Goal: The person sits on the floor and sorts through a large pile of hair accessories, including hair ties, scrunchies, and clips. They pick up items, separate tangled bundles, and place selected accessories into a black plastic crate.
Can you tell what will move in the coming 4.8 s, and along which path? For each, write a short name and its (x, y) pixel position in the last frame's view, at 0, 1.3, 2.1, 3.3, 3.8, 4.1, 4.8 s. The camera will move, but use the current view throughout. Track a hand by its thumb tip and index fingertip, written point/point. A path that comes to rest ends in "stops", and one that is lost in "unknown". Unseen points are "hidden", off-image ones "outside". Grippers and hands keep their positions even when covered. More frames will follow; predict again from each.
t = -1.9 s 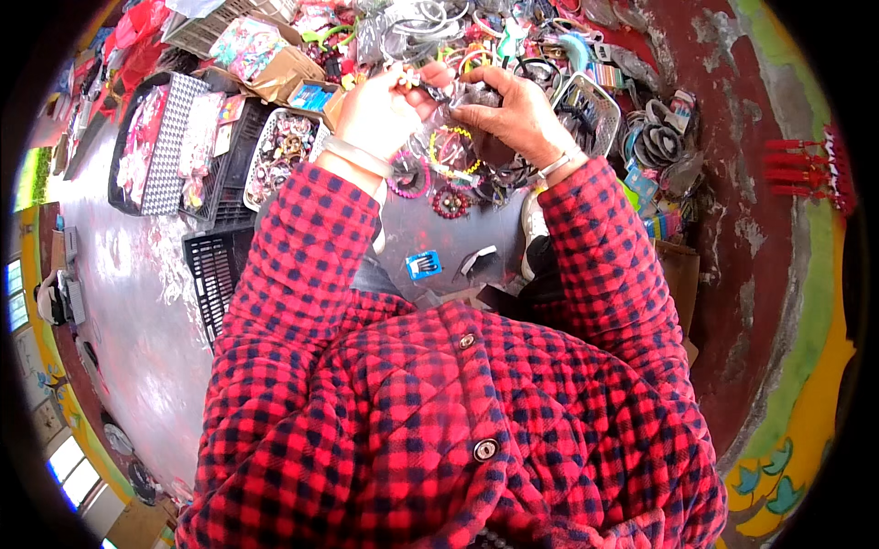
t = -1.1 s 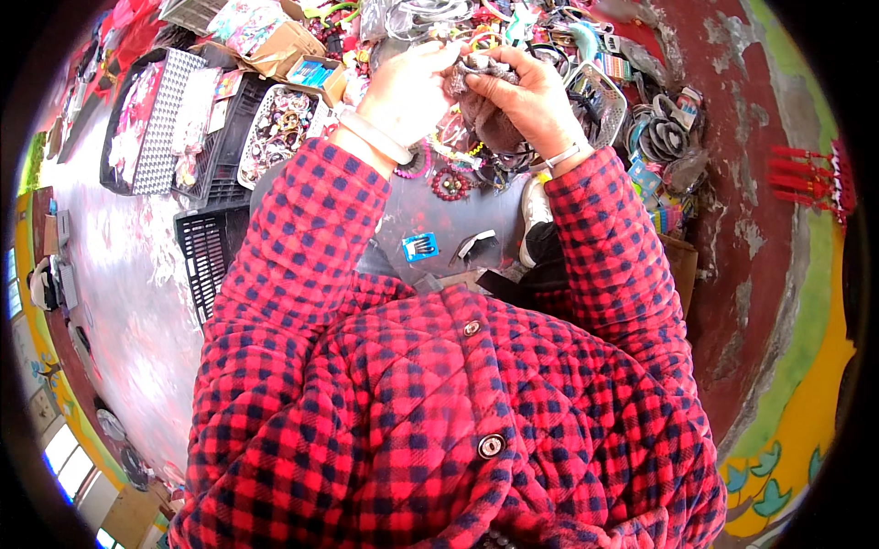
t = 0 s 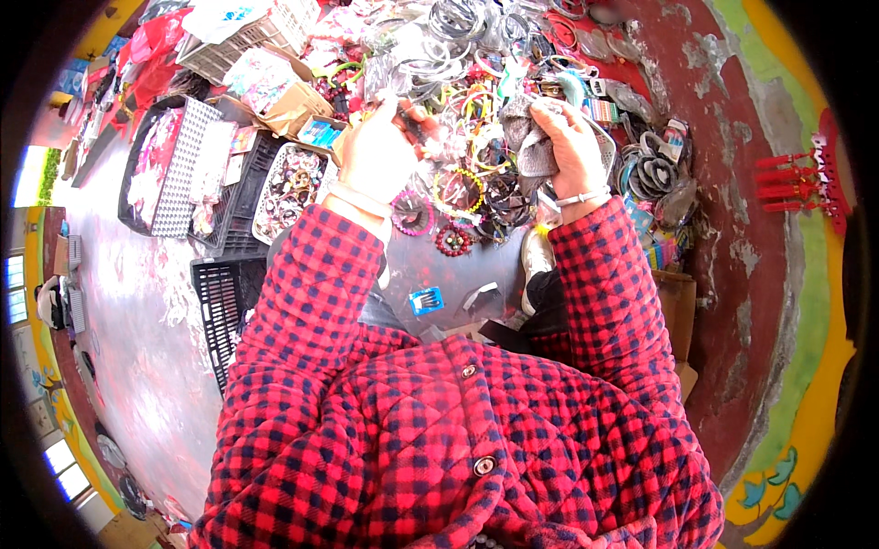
black headband with small ornament: (409, 124) (420, 99) (414, 100) (390, 124) (437, 131) (419, 131) (435, 136)
gray wiping cloth: (533, 143) (474, 147) (519, 133) (514, 157) (463, 171) (477, 166) (495, 172)
left hand: (388, 99)/(407, 106) (368, 96)/(380, 96) (351, 100)/(359, 97) (369, 96)/(391, 100) (434, 122)/(447, 125) (404, 105)/(420, 109) (424, 112)/(443, 120)
right hand: (536, 108)/(535, 100) (485, 127)/(485, 117) (525, 109)/(525, 94) (508, 129)/(507, 113) (462, 166)/(451, 157) (476, 165)/(467, 159) (490, 156)/(478, 147)

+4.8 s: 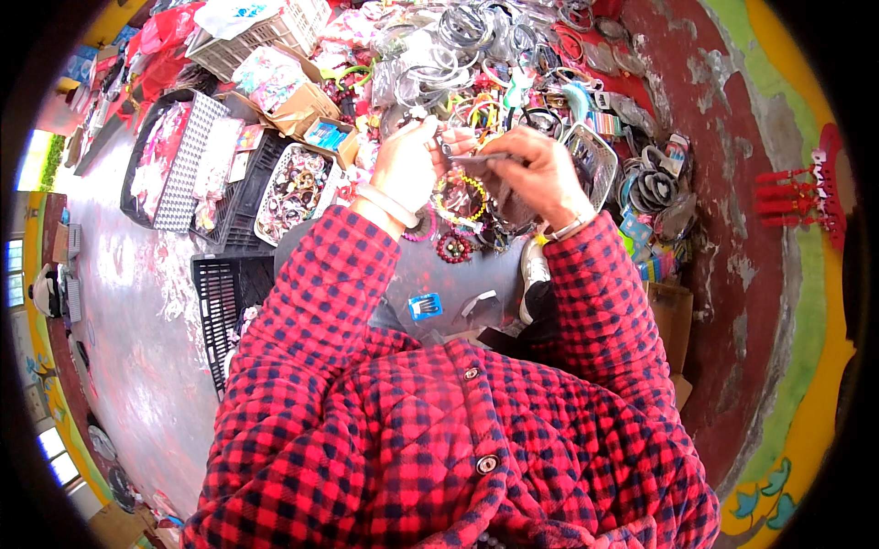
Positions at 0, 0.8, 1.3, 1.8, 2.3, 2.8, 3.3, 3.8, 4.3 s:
black headband with small ornament: (442, 143) (467, 138) (474, 150) (476, 134) (462, 125) (470, 131) (464, 127) stops
gray wiping cloth: (500, 181) (532, 160) (511, 173) (524, 156) (533, 158) (541, 149) (534, 156) (500, 174) (530, 165)
left hand: (432, 119)/(451, 128) (481, 156)/(488, 142) (479, 167)/(493, 146) (485, 171)/(490, 155) (470, 161)/(474, 143) (480, 178)/(493, 154) (476, 174)/(491, 151) (470, 142)/(484, 123) (470, 144)/(483, 131)
right hand: (495, 165)/(484, 156) (531, 137)/(532, 121) (509, 156)/(501, 148) (529, 136)/(523, 119) (538, 139)/(533, 125) (547, 134)/(537, 119) (525, 143)/(529, 124) (490, 165)/(487, 152) (534, 140)/(524, 130)

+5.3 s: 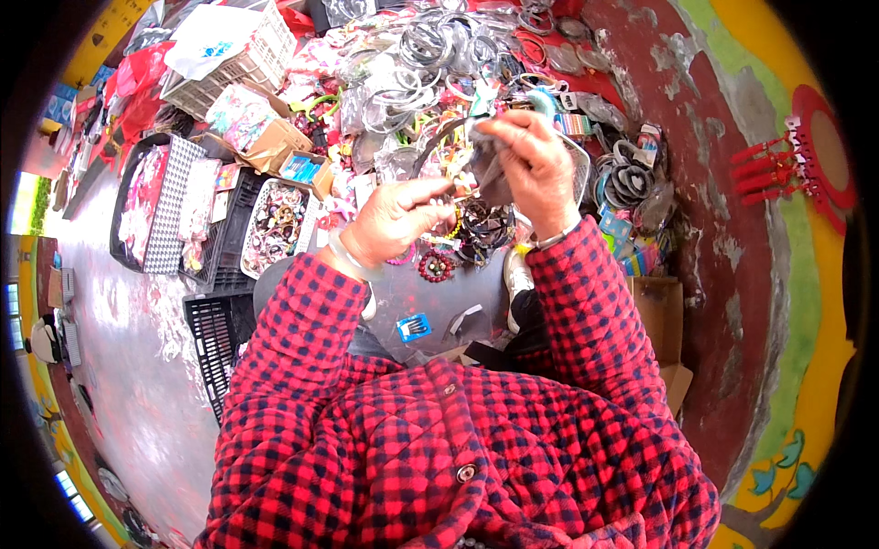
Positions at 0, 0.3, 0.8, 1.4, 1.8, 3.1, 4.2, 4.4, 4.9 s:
black headband with small ornament: (439, 137) (440, 140) (432, 131) (426, 132) (457, 152) (446, 167) (424, 135) (414, 123) (402, 165)
gray wiping cloth: (489, 165) (482, 178) (516, 155) (499, 192) (495, 187) (492, 191) (464, 191) (464, 208) (474, 188)
left hand: (445, 211)/(457, 191) (440, 202)/(452, 181) (381, 144)/(411, 141) (372, 142)/(410, 148) (443, 184)/(450, 160) (448, 209)/(458, 179) (441, 190)/(448, 163) (429, 173)/(431, 143) (379, 142)/(406, 135)
right hand: (506, 146)/(488, 127) (495, 157)/(477, 141) (531, 133)/(525, 116) (507, 141)/(479, 151) (493, 140)/(479, 144) (487, 151)/(477, 140) (462, 173)/(448, 160) (462, 182)/(448, 172) (479, 162)/(468, 153)

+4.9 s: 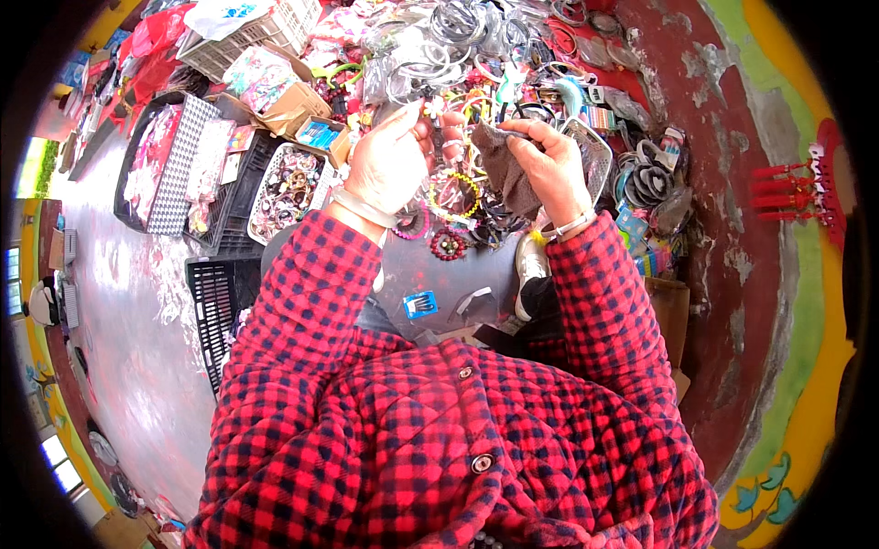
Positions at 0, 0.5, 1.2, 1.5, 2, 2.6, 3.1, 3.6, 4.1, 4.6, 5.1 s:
black headband with small ornament: (435, 135) (450, 129) (460, 132) (449, 131) (441, 128) (417, 133) (437, 96) (455, 97) (287, 116) (198, 332) (223, 313)
gray wiping cloth: (505, 167) (505, 165) (479, 159) (494, 173) (464, 155) (498, 169) (482, 170) (498, 183) (508, 192) (517, 218) (515, 237)
left hand: (414, 108)/(442, 104) (458, 143)/(460, 99) (467, 164)/(468, 111) (456, 141)/(458, 109) (440, 125)/(449, 105) (410, 115)/(421, 96) (378, 111)/(407, 90) (419, 117)/(432, 112) (250, 156)/(248, 138) (192, 346)/(188, 338) (220, 325)/(218, 318)
right hand: (514, 141)/(503, 131) (509, 142)/(498, 125) (490, 163)/(476, 144) (507, 151)/(498, 133) (475, 167)/(462, 151) (509, 153)/(498, 149) (481, 166)/(475, 139) (494, 155)/(493, 140) (493, 158)/(494, 134) (496, 184)/(496, 171) (501, 206)/(498, 197)

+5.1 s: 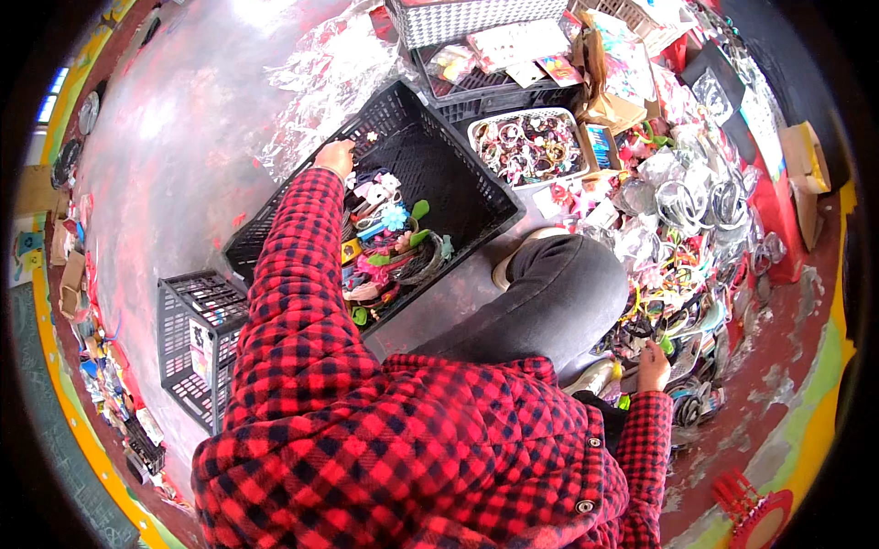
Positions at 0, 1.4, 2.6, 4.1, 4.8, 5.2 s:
gray wiping cloth: (632, 373) (620, 371) hidden (705, 382) (732, 353) (734, 353)
pink beaded headband: (587, 281) (587, 281) (587, 281) (724, 331) (706, 368) (699, 379)
left hand: (348, 155)/(352, 145) (348, 187)/(348, 178) (699, 256)/(693, 245) (722, 317)/(723, 314) (707, 352)/(718, 347) (706, 361)/(715, 358)
right hand: (647, 351)/(649, 342) (630, 348)/(632, 342) (630, 384)/(627, 383) (723, 388)/(722, 372) (721, 372)/(736, 366) (715, 374)/(726, 369)

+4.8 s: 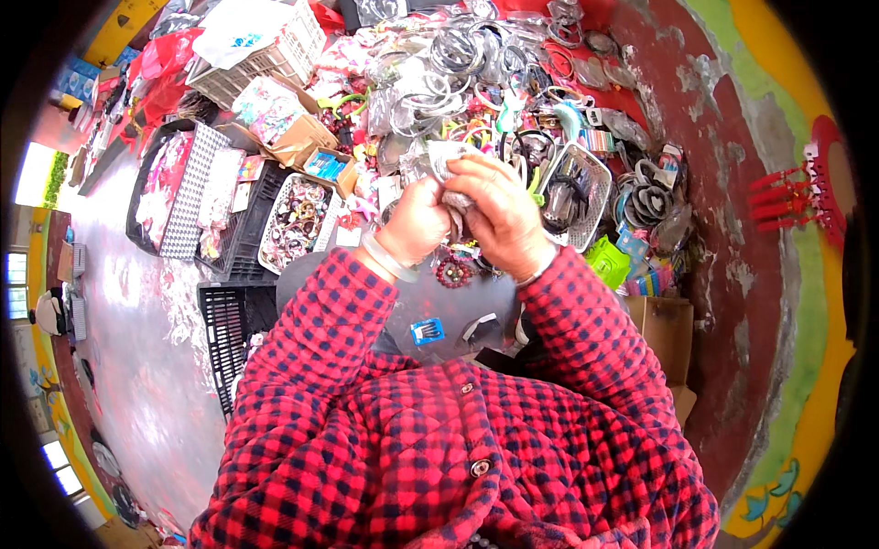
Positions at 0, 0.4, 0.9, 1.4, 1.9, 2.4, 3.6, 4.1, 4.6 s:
gray wiping cloth: (450, 172) (456, 167) (499, 166) (508, 184) (503, 164) (494, 175) (496, 176) (489, 197) (492, 173)
pink beaded headband: (455, 217) (458, 235) (478, 191) (474, 197) (471, 186) (476, 209) (472, 192) (469, 198) (477, 193)
left hand: (463, 196)/(472, 174) (467, 205)/(475, 188) (469, 212)/(483, 195) (477, 214)/(490, 183) (471, 201)/(479, 188) (475, 221)/(490, 206) (473, 220)/(488, 204) (470, 218)/(484, 201) (473, 207)/(484, 185)
right hand: (483, 192)/(474, 169) (480, 203)/(465, 189) (507, 187)/(495, 169) (517, 168)/(509, 153) (511, 171)/(509, 136) (507, 190)/(490, 166) (510, 182)/(498, 159) (504, 198)/(484, 179) (511, 170)/(505, 151)

